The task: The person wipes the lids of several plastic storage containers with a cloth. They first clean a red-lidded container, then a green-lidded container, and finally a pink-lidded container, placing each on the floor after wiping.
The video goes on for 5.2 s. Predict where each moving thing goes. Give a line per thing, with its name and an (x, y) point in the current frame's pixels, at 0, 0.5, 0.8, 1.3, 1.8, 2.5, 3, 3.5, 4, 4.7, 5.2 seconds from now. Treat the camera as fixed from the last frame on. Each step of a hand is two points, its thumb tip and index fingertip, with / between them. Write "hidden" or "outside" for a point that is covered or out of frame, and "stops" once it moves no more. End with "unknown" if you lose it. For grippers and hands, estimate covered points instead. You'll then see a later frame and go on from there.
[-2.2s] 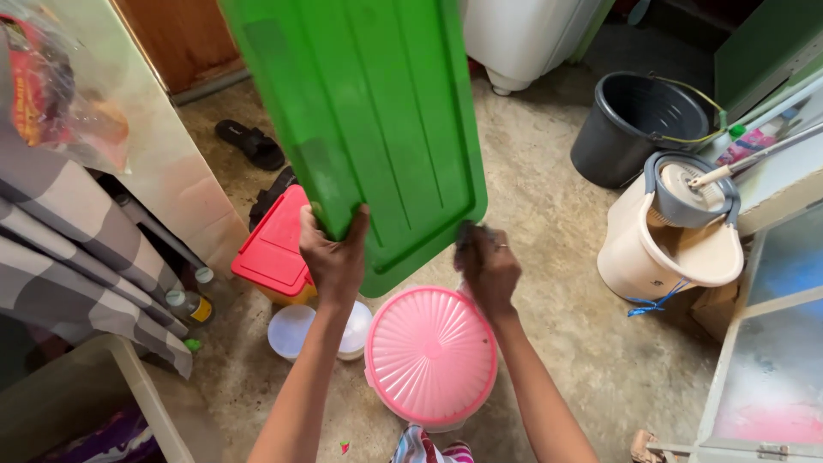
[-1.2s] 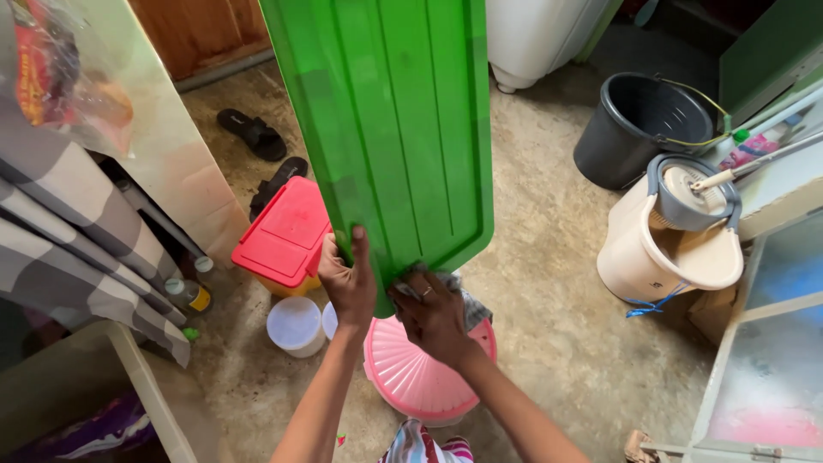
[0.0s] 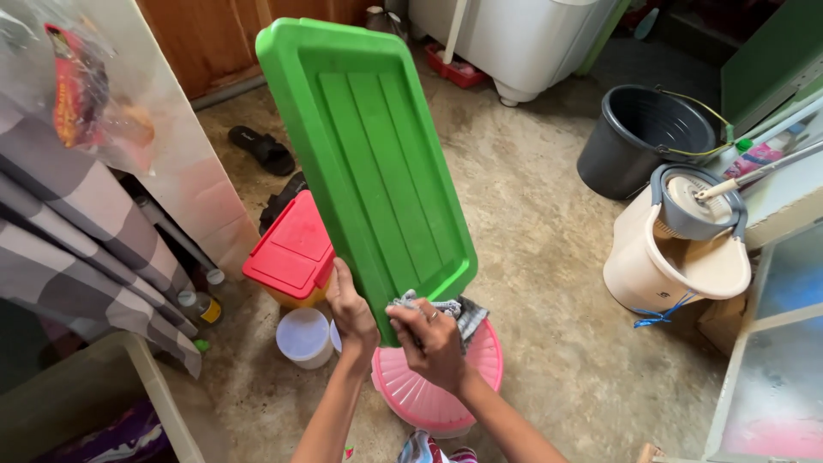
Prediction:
green rectangular plastic lid: (375, 180) (419, 189) (415, 195) (431, 213) (454, 210) (427, 211) (422, 218) (401, 218) (368, 244) (351, 255) (348, 256)
grey checked cloth: (450, 313) (396, 182) (439, 360) (429, 285) (464, 368) (471, 263) (468, 324) (472, 342) (459, 379) (445, 368) (459, 368)
left hand: (335, 264)/(369, 262) (372, 279)/(376, 296) (368, 283)/(368, 308) (386, 299)/(370, 312) (380, 302)/(370, 304) (390, 310)/(370, 311) (382, 309)/(366, 317) (378, 308)/(358, 314) (315, 295)/(350, 314) (316, 291)/(342, 302) (327, 279)/(351, 294)
right hand: (398, 322)/(392, 310) (373, 175)/(389, 162) (384, 242)/(381, 236) (409, 149)/(409, 128) (390, 320)/(399, 328) (509, 121)/(513, 117) (519, 206)/(525, 210) (477, 248)/(488, 248) (454, 297)/(466, 296) (379, 364)/(376, 358) (467, 283)/(468, 276)

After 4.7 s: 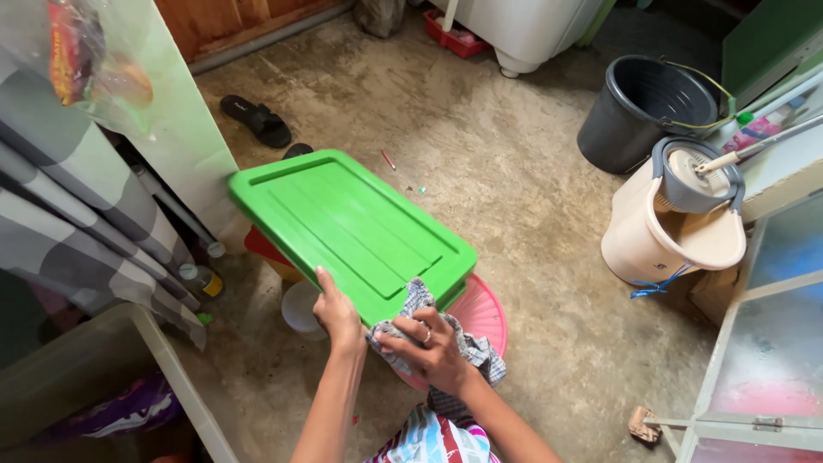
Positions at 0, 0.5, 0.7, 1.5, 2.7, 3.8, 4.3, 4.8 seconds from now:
green rectangular plastic lid: (356, 235) (352, 235) (349, 227) (351, 226) (367, 223) (389, 226) (376, 170) (467, 104)
grey checked cloth: (450, 347) (462, 349) (453, 350) (463, 344) (469, 330) (505, 251) (517, 221) (409, 217)
left hand: (321, 271)/(347, 282) (332, 259)/(355, 274) (341, 248)/(365, 264) (347, 245)/(367, 264) (363, 249)/(375, 271) (349, 270)/(343, 267) (303, 238)/(340, 215) (399, 292)/(382, 250)
right hand: (385, 343)/(382, 337) (471, 265)/(472, 258) (464, 276)/(463, 272) (472, 270)/(465, 270) (478, 224)/(496, 220) (513, 226)/(527, 213) (496, 238)/(533, 215) (374, 203)/(382, 162)

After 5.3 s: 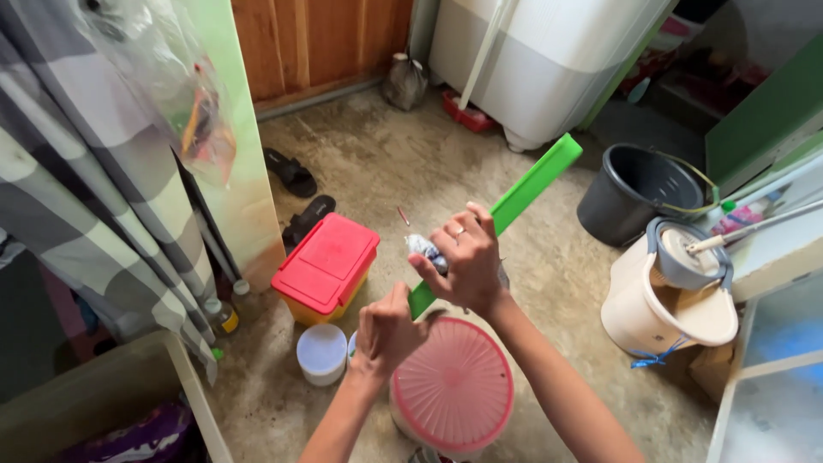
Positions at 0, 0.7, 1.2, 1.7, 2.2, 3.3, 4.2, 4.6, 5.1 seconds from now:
green rectangular plastic lid: (495, 221) (482, 245) (463, 246) (455, 262) (408, 265) (405, 251) stops
grey checked cloth: (428, 253) (587, 193) (481, 260) (510, 266) (440, 259) (419, 229) (412, 225) (460, 244) (464, 234)
left hand: (443, 313)/(407, 305) (411, 302)/(384, 283) (457, 253)/(444, 239) (441, 269)/(424, 247) (410, 259)/(384, 221) (397, 249)/(396, 224) (381, 237)/(389, 218) (383, 243)/(391, 218) (384, 242)/(383, 221)
right hand: (413, 258)/(431, 240) (612, 137)/(605, 165) (458, 196)/(495, 174) (472, 188)/(501, 175) (418, 194)/(436, 181) (406, 229)/(397, 214) (393, 236)/(385, 209) (464, 215)/(449, 194) (462, 208)/(447, 192)

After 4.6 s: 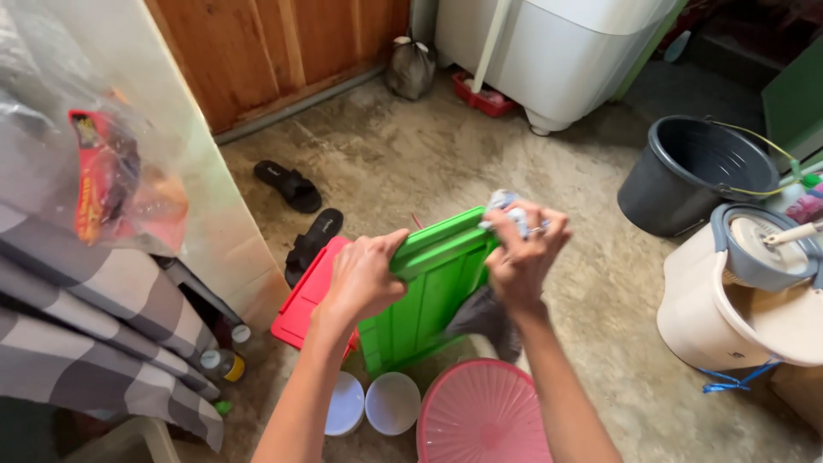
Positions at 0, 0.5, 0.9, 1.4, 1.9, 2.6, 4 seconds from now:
grey checked cloth: (495, 283) (499, 268) (469, 297) (501, 225) (472, 314) (425, 300) (479, 270)
left hand: (398, 287)/(406, 253) (400, 286)/(396, 258) (398, 292)/(396, 258) (401, 295)/(393, 257) (406, 288)/(381, 263) (404, 248)/(381, 266) (410, 266)/(385, 286)
right hand: (497, 245)/(476, 221) (494, 234)/(473, 217) (480, 240)/(466, 218) (496, 228)/(474, 206) (493, 255)/(492, 239) (412, 299)/(409, 295) (464, 253)/(465, 237)

